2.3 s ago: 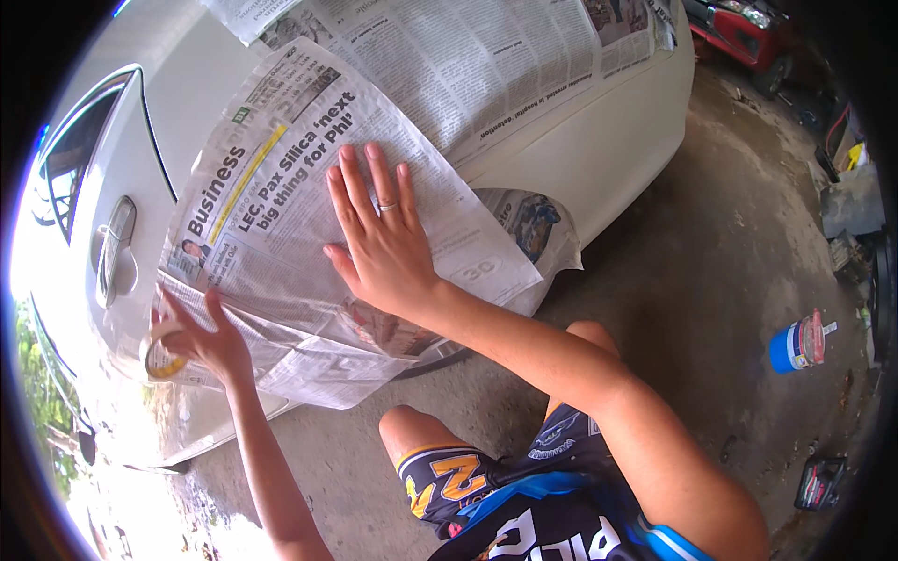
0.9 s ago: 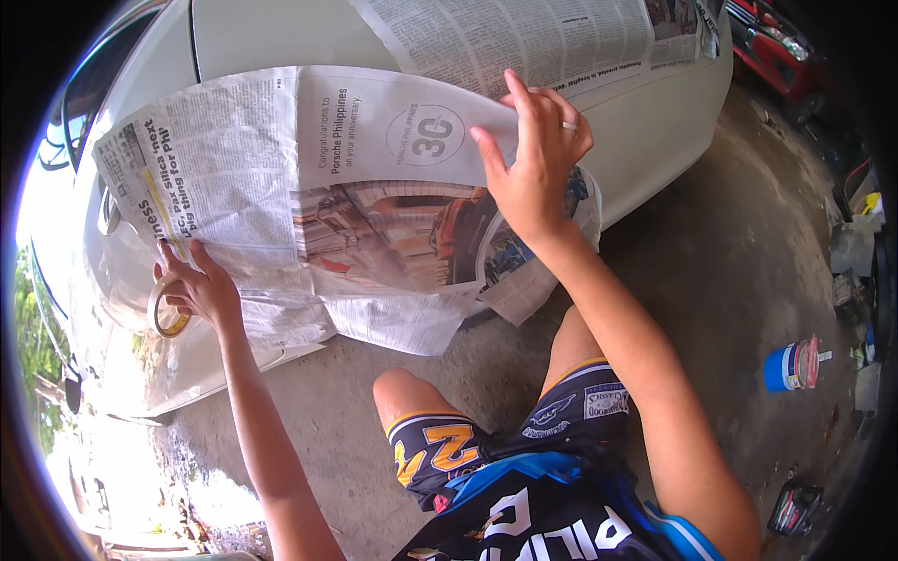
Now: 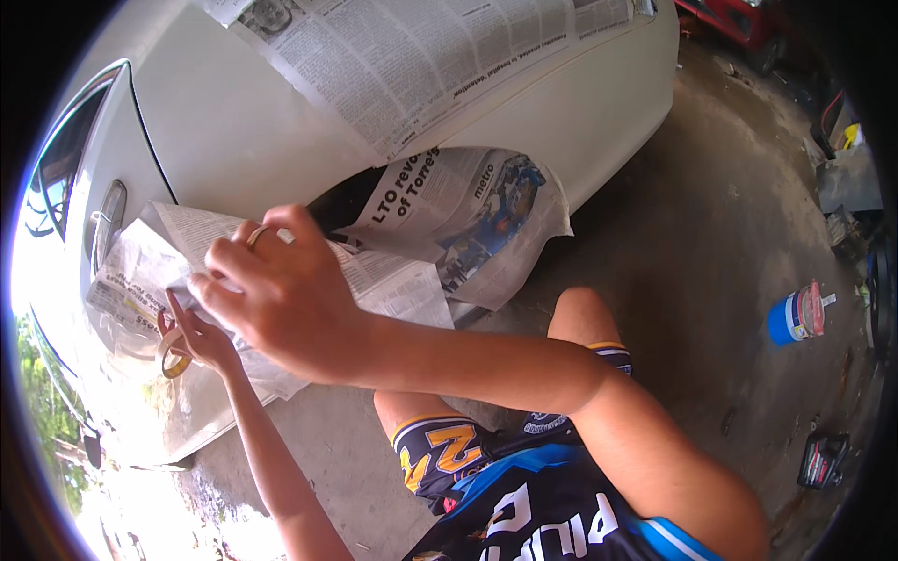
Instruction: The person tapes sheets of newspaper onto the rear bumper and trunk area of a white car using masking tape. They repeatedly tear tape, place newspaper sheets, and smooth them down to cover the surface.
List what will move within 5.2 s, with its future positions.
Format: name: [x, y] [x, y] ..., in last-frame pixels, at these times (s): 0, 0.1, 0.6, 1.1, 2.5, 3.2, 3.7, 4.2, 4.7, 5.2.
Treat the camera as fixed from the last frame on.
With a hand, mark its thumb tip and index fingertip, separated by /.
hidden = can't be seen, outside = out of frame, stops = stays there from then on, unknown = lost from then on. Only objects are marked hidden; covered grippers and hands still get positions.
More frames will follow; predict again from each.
newspaper sheet with Porsche ad: [358, 280] [361, 290] [264, 260] [251, 204] [269, 198] [248, 202] [264, 264] [259, 263] [383, 241] [394, 247]
roll of masking tape: [174, 352] [174, 352] [177, 329] [143, 249] [140, 261] [143, 289] [177, 322] [183, 324] [292, 290] [269, 286]
left hand: [191, 304]/[169, 293] [197, 300]/[169, 291] [202, 268]/[173, 256] [178, 206]/[184, 152] [182, 192]/[169, 163] [176, 233]/[155, 213] [211, 276]/[185, 266] [215, 278]/[190, 268] [332, 251]/[311, 229] [299, 249]/[282, 229]
right hand: [213, 296]/[206, 283] [206, 314]/[200, 301] [285, 136]/[257, 107] [374, 33]/outside [340, 204]/[357, 95] [344, 216]/[392, 133] [387, 262]/[387, 233] [329, 222]/[357, 171] [511, 151]/[515, 152] [440, 212]/[437, 170]

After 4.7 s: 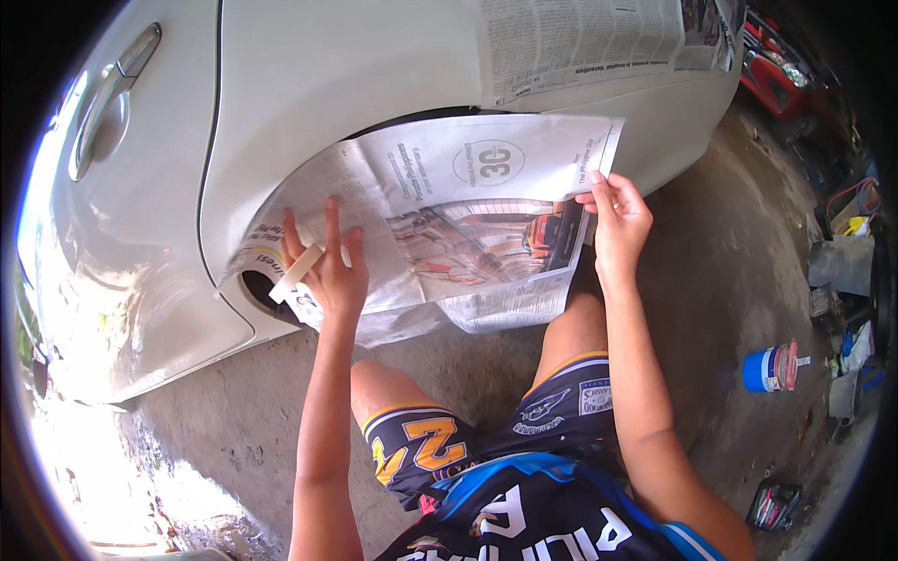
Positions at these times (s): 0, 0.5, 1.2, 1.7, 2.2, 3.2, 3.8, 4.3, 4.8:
newspaper sheet with Porsche ad: [421, 238] [420, 237] [418, 236] [422, 245] [420, 280] [370, 238] [372, 218] [351, 229] [390, 236]
roll of masking tape: [296, 275] [264, 264] [257, 266] [257, 266] [262, 302] [148, 189] [148, 197] [142, 195] [331, 155]
left hand: [348, 232]/[329, 203] [308, 222]/[288, 194] [297, 222]/[280, 202] [301, 221]/[297, 217] [361, 288]/[348, 260] [253, 146]/[227, 159] [250, 144]/[225, 155] [254, 149]/[219, 148] [305, 165]/[328, 122]
right hand: [589, 176]/[588, 176] [503, 226]/[522, 184] [449, 186]/[449, 137] [456, 159]/[450, 126] [462, 236]/[432, 233] [433, 74]/[412, 65] [458, 66]/[442, 46] [363, 123]/[362, 110] [370, 195]/[355, 144]

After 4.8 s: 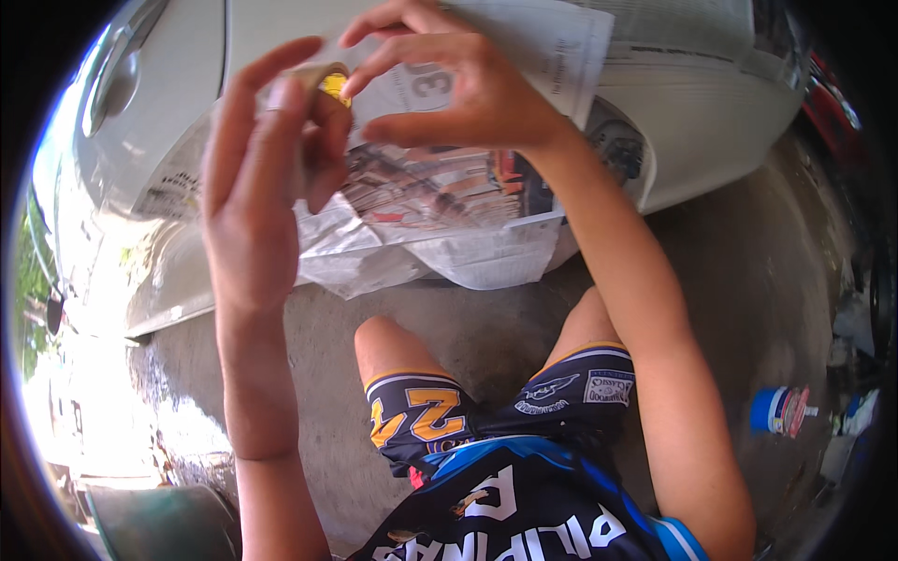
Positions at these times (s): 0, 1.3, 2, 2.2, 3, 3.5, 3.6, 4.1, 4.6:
newspaper sheet with Porsche ad: [386, 182] [384, 175] [388, 192] [399, 183] [413, 183] [411, 193] [413, 185] [386, 185] [384, 184]
roll of masking tape: [323, 93] [308, 114] [312, 155] [311, 154] [326, 148] [333, 206] [328, 211] [345, 135] [372, 127]
left hand: [291, 101]/[326, 60] [271, 165]/[300, 124] [326, 236]/[340, 189] [336, 226]/[342, 200] [337, 211]/[349, 160] [346, 153]/[356, 145] [346, 127]/[359, 125] [343, 49]/[349, 73] [338, 52]/[335, 73]
right hand: [368, 138]/[358, 85] [328, 85]/[348, 59] [369, 123]/[347, 97] [366, 123]/[355, 102] [372, 99]/[372, 94] [391, 58]/[393, 60] [392, 48]/[395, 48] [365, 18]/[384, 4] [355, 10]/outside

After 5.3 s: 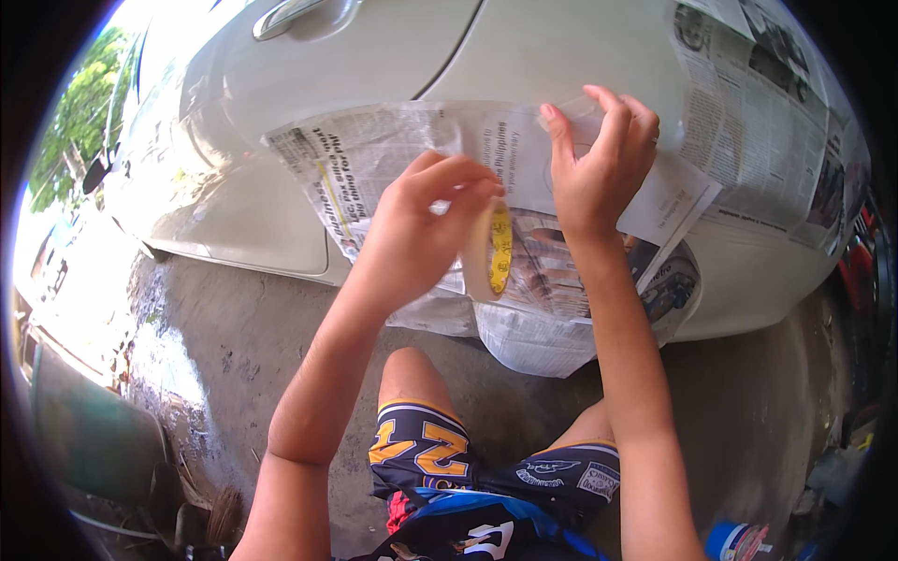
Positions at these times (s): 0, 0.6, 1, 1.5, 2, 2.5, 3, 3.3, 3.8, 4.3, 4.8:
newspaper sheet with Porsche ad: [470, 238] [487, 242] [485, 237] [448, 213] [448, 213] [448, 213] [448, 213] [448, 213] [437, 218] [424, 202] [425, 225]
roll of masking tape: [490, 250] [310, 186] [352, 146] [343, 220] [313, 208] [270, 193] [268, 203] [289, 192] [291, 172] [277, 157] [277, 173]
left hand: [484, 181]/[489, 187] [323, 182]/[299, 159] [371, 159]/[349, 117] [367, 180]/[356, 162] [312, 154]/[327, 146] [280, 143]/[283, 138] [281, 150]/[288, 144] [281, 138]/[294, 131] [294, 147]/[305, 131] [277, 123]/[286, 117] [272, 140]/[282, 138]
right hand: [546, 109]/[578, 88] [403, 129]/[399, 119] [377, 148]/[380, 130] [384, 125]/[393, 126] [354, 121]/[345, 120] [309, 96]/[310, 106] [310, 107]/[310, 107] [314, 122]/[314, 113] [506, 354]/[527, 352] [511, 338]/[534, 342] [521, 356]/[540, 354]

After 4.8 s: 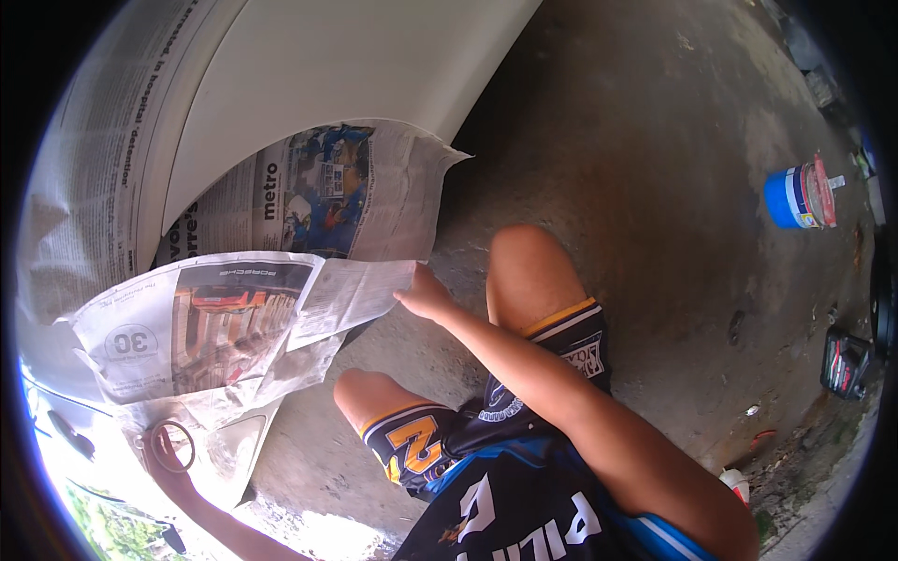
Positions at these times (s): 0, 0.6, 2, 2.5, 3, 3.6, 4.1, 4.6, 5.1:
newspaper sheet with Porsche ad: [224, 351] [227, 343] [203, 342] [216, 339] [220, 339] [215, 345] [215, 349] [220, 352] [224, 349]
left hand: [149, 447]/[150, 435] [154, 443]/[154, 431] [142, 426]/[141, 415] [146, 436]/[147, 424] [149, 441]/[149, 427] [161, 443]/[151, 431] stops
right hand: [393, 293]/[409, 263] [404, 292]/[417, 265] [399, 276]/[411, 236] [415, 273]/[424, 238] [448, 164]/[461, 152] [440, 156]/[448, 156] [437, 146]/[443, 147] [446, 141]/[451, 145] [450, 142]/[455, 148]

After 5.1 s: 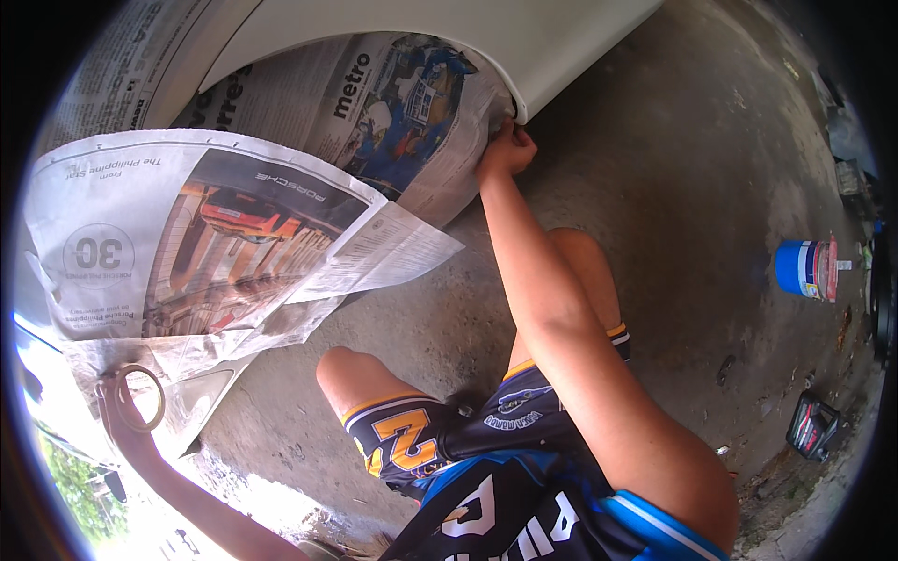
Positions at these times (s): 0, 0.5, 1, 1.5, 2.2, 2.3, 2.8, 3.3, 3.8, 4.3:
newspaper sheet with Porsche ad: [203, 288] [207, 289] [206, 286] [205, 282] [200, 291] [198, 292] [206, 291] [224, 272] [240, 263] [214, 298]
roll of masking tape: [137, 397] [140, 397] [139, 396] [137, 395] [136, 394] [135, 393] [137, 393] [142, 390] [151, 384] [154, 377]
right hand: [508, 122]/[510, 130] [513, 126]/[512, 118] [515, 131]/[506, 120] [518, 127]/[499, 120] [540, 127]/[501, 124] [539, 128]/[501, 127] [529, 134]/[499, 125] [533, 133]/[511, 119] [584, 142]/[578, 136] [98, 374]/[88, 386]

